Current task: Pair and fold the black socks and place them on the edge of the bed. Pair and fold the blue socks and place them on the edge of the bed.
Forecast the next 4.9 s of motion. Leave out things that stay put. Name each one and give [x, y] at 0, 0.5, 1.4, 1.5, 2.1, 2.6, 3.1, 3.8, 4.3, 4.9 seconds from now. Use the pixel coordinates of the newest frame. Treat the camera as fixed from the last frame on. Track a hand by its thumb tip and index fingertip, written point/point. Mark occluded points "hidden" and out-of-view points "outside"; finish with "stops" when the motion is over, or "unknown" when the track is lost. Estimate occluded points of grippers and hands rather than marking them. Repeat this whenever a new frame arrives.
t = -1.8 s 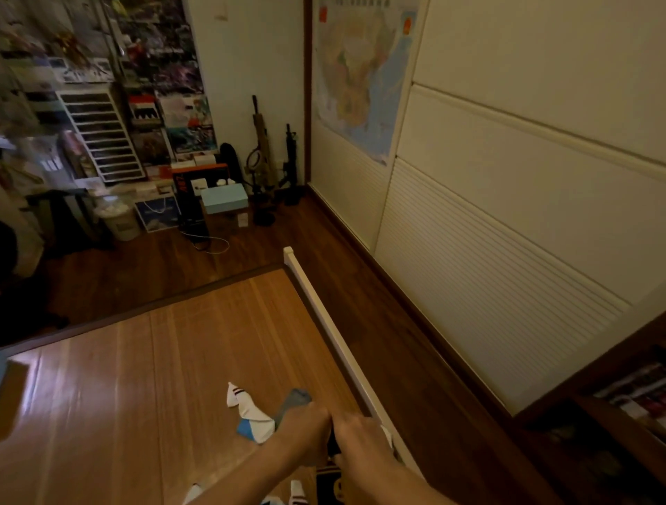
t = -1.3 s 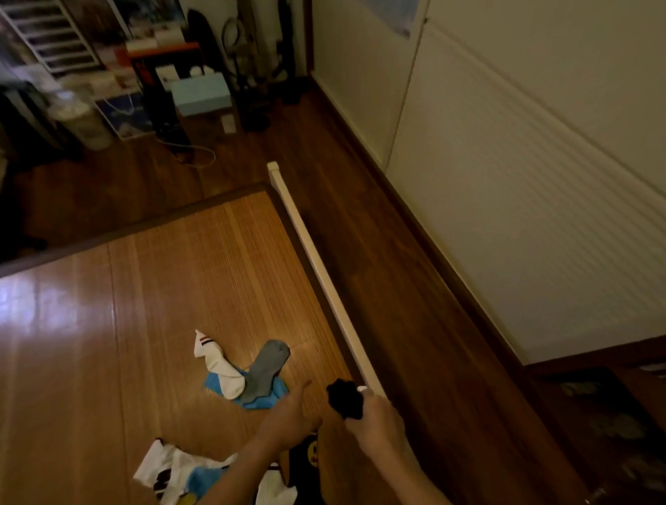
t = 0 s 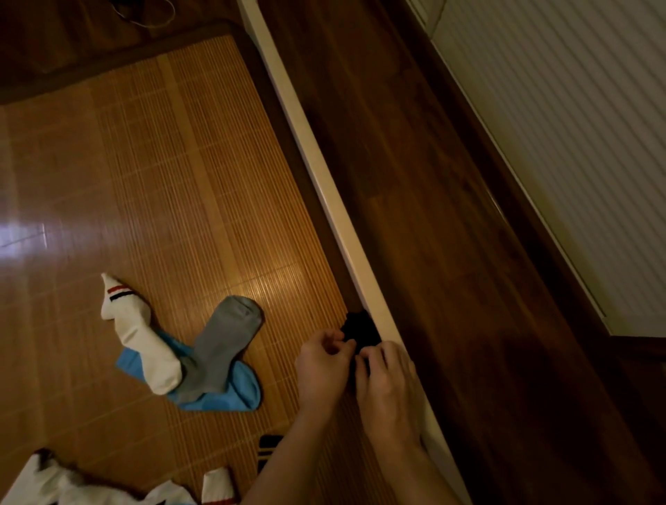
folded black sock pair: [360, 333] [361, 349] [356, 355] stops
blue TIDE sock: outside outside outside outside [104, 501] [119, 492] [121, 478] [152, 450] outside hidden
blue TIDE sock: [206, 387] [206, 387] [206, 387] [206, 387] [206, 387] [206, 387] [206, 387] [190, 394] outside hidden
white sock with black lettering: [166, 497] [166, 497] [166, 497] [166, 497] outside outside outside outside outside hidden
left hand: [350, 338]/[345, 336] [321, 358]/[331, 341] outside outside outside outside outside outside/[67, 456] outside unknown
right hand: [360, 371]/[365, 356] [358, 382]/[361, 354] outside/[176, 492] outside/[170, 491] outside outside [191, 497]/[194, 466] [193, 399]/[196, 395] outside unknown

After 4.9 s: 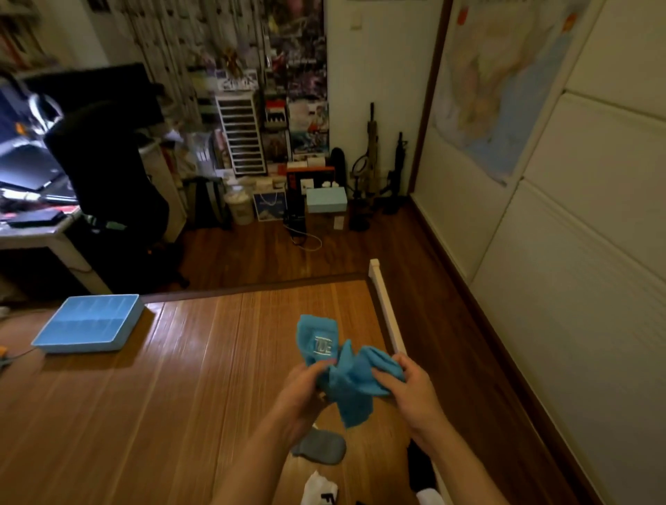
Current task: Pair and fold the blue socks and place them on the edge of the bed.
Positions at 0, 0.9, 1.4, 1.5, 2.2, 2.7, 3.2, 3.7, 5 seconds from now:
blue TIDE sock: [328, 359] [312, 349] [278, 328] [269, 336] [253, 342] [264, 363] [286, 380] [268, 389] [282, 370]
blue TIDE sock: [373, 372] [345, 304] [350, 364] [352, 349] [307, 366] [321, 383] [333, 381] [341, 357] [308, 363]
left hand: [336, 364]/[341, 356] [313, 319]/[344, 318] [264, 326]/[274, 308] [254, 332]/[254, 298] [237, 335]/[236, 329] [257, 338]/[259, 348] [292, 347]/[280, 326] [250, 332]/[282, 326] [271, 330]/[294, 301]
right hand: [373, 373]/[376, 370] [322, 353]/[332, 328] [363, 305]/[371, 297] [362, 304]/[371, 298] [308, 319]/[307, 307] [308, 355]/[309, 336] [312, 345]/[322, 324] [364, 307]/[349, 301] [301, 304]/[305, 294]

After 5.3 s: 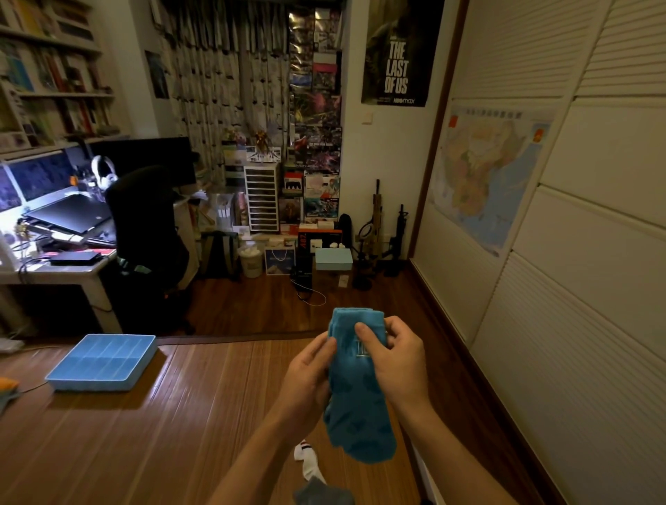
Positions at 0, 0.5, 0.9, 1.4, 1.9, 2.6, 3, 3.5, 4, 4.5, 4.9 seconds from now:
blue TIDE sock: [346, 385] [337, 401] [338, 403] [361, 361] [371, 375] [358, 422] [342, 410] [351, 393] [367, 399] [365, 409] [332, 370]
blue TIDE sock: [360, 385] [346, 401] [346, 403] [368, 361] [377, 375] [364, 422] [347, 410] [356, 393] [372, 399] [369, 409] [336, 370]
left hand: [338, 338]/[351, 326] [346, 359]/[352, 338] [346, 364]/[353, 348] [344, 383]/[333, 347] [352, 412]/[350, 386] [351, 440]/[362, 439] [337, 417]/[352, 411] [348, 418]/[355, 394] [362, 424]/[366, 407] [367, 396]/[373, 403] [347, 375]/[344, 366]
right hand: [360, 324]/[365, 329] [357, 332]/[353, 326] [352, 338]/[352, 330] [404, 296]/[405, 294] [416, 321]/[421, 320] [374, 400]/[376, 389] [345, 407]/[340, 390] [370, 359]/[367, 364] [369, 353]/[366, 355] [355, 349]/[351, 359] [348, 380]/[352, 372]

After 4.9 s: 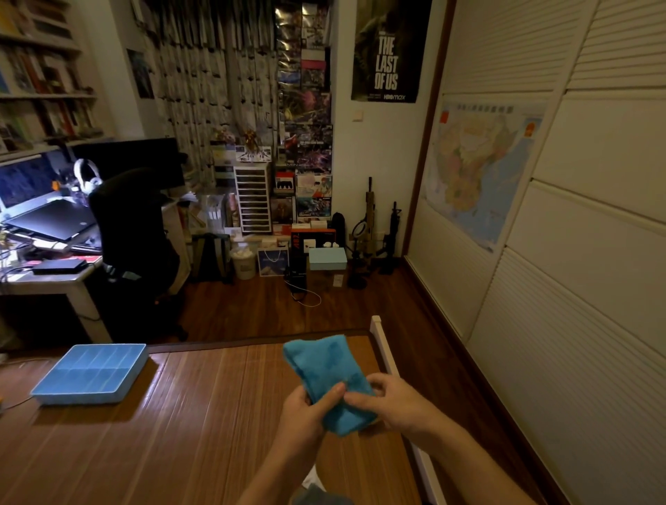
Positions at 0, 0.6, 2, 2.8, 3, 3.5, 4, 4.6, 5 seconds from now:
blue TIDE sock: [328, 382] [336, 382] [351, 419] [318, 379] [311, 369] [347, 405] [347, 421] [348, 416] [342, 423]
blue TIDE sock: [332, 382] [340, 382] [355, 419] [322, 379] [315, 369] [351, 405] [351, 421] [352, 416] [346, 423]
left hand: [343, 388]/[340, 377] [310, 382]/[311, 372] [358, 404]/[356, 395] [326, 386]/[321, 367] [310, 379]/[308, 358] [334, 400]/[349, 390] [351, 384]/[355, 378] [340, 369]/[353, 367] [344, 381]/[354, 384]
right hand: [345, 394]/[348, 384] [355, 383]/[356, 369] [352, 361]/[346, 358] [362, 355]/[347, 363] [354, 375]/[351, 361] [356, 346]/[348, 342] [339, 359]/[339, 349] [337, 354]/[335, 345] [336, 367]/[336, 355]

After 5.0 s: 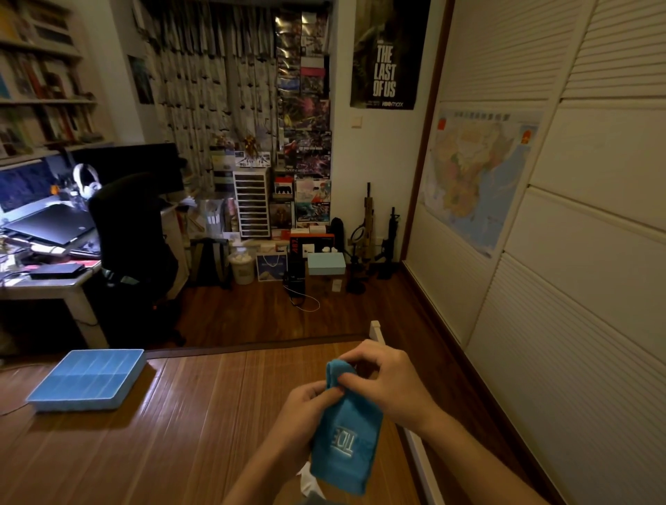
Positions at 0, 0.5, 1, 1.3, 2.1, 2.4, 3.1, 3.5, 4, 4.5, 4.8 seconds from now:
blue TIDE sock: [344, 429] [346, 437] [346, 410] [356, 417] [343, 411] [344, 414] [341, 416] [350, 421] [351, 400] [347, 419] [349, 406]
blue TIDE sock: [349, 429] [350, 437] [350, 410] [360, 417] [346, 411] [347, 414] [344, 416] [353, 421] [354, 400] [350, 419] [352, 406]
left hand: [346, 386]/[356, 390] [333, 376]/[353, 388] [330, 378]/[336, 365] [343, 400]/[349, 387] [336, 407]/[349, 388] [338, 404]/[349, 382] [345, 408]/[354, 384] [348, 411]/[358, 393] [347, 408]/[355, 378] [350, 422]/[353, 403] [351, 412]/[356, 382]
right hand: [339, 373]/[338, 361] [339, 389]/[329, 373] [363, 358]/[353, 360] [356, 372]/[349, 364] [357, 388]/[344, 377] [358, 393]/[345, 381] [350, 401]/[340, 384] [351, 401]/[342, 383] [350, 407]/[342, 380] [350, 414]/[345, 393] [350, 422]/[340, 387]

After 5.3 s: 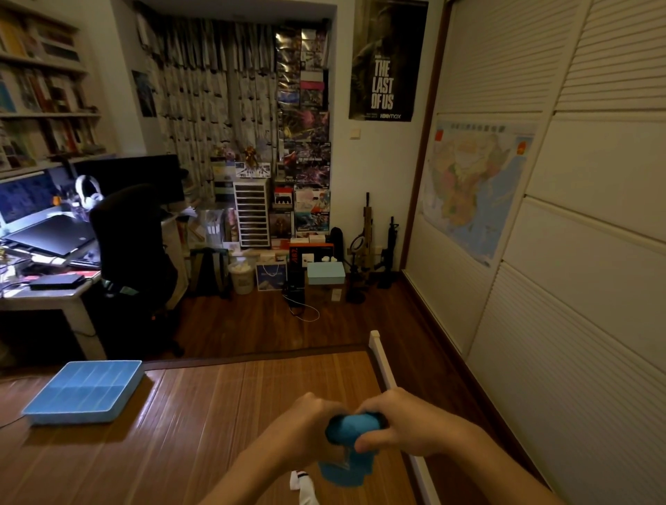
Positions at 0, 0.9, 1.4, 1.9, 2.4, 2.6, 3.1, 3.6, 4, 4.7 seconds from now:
blue TIDE sock: [348, 448] [343, 447] [341, 402] [344, 403] [340, 409] [346, 407] [346, 408] [346, 411] [353, 447] [347, 443]
blue TIDE sock: [351, 448] [346, 447] [347, 402] [350, 403] [345, 409] [352, 407] [351, 408] [351, 411] [358, 447] [350, 443]
left hand: [344, 442]/[354, 414] [350, 450]/[356, 427] [329, 390]/[344, 390] [333, 397]/[335, 386] [328, 397]/[333, 385] [326, 396]/[337, 389] [325, 395]/[335, 389] [326, 394]/[335, 389] [355, 418]/[344, 369] [346, 416]/[351, 411]
right hand: [354, 440]/[350, 423] [352, 436]/[346, 414] [345, 412]/[355, 360] [365, 383]/[365, 367] [372, 392]/[379, 396] [381, 378]/[384, 383] [383, 381]/[380, 385] [366, 400]/[372, 385] [338, 414]/[328, 384] [346, 407]/[340, 392]

